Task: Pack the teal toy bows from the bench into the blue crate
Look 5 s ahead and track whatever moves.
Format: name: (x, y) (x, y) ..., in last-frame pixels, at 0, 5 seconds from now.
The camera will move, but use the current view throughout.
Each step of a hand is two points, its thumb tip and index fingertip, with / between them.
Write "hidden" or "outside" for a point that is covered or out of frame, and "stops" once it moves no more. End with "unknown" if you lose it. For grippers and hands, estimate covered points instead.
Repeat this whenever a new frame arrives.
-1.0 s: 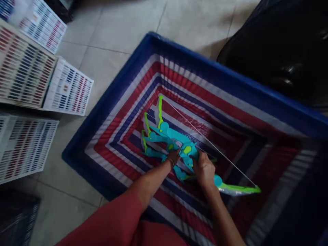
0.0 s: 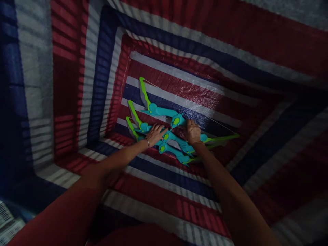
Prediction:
left hand: (162, 137)/(168, 128) (181, 118)/(182, 115)
right hand: (183, 126)/(186, 121) (195, 122)/(196, 113)

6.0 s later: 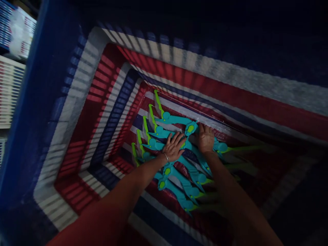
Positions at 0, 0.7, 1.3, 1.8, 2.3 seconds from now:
teal toy bow with green tips: (191, 128) (189, 130) (186, 160) outside (230, 213)
left hand: (184, 150)/(186, 139) (184, 150)/(186, 139) (183, 151)/(183, 145) (184, 148)/(188, 138) (186, 150)/(188, 138)
right hand: (196, 132)/(199, 124) (193, 135)/(198, 126) (196, 163)/(197, 156) (236, 226)/(241, 220) (216, 220)/(217, 212)

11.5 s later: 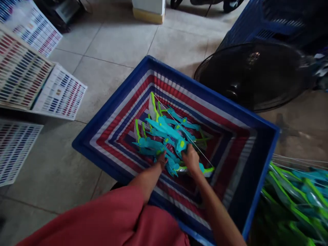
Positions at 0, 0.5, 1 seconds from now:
teal toy bow with green tips: (181, 145) (162, 152) (161, 152)
right hand: (183, 151)/(184, 147) (169, 154)/(168, 153) (167, 154)/(166, 153)

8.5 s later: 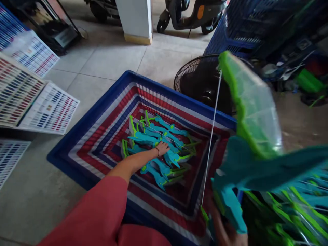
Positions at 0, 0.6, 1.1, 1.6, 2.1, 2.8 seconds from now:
teal toy bow with green tips: (221, 198) (171, 145) (160, 141) stops
left hand: (166, 150)/(168, 149) (164, 155)/(166, 153) (162, 158)/(164, 158) (158, 146)/(161, 140) (158, 147)/(161, 140) (160, 148)/(163, 142)
right hand: (214, 210)/(209, 196) (174, 152)/(177, 147) (167, 144)/(166, 144) (165, 144)/(165, 143) (161, 158)/(163, 153) (164, 159)/(164, 154)

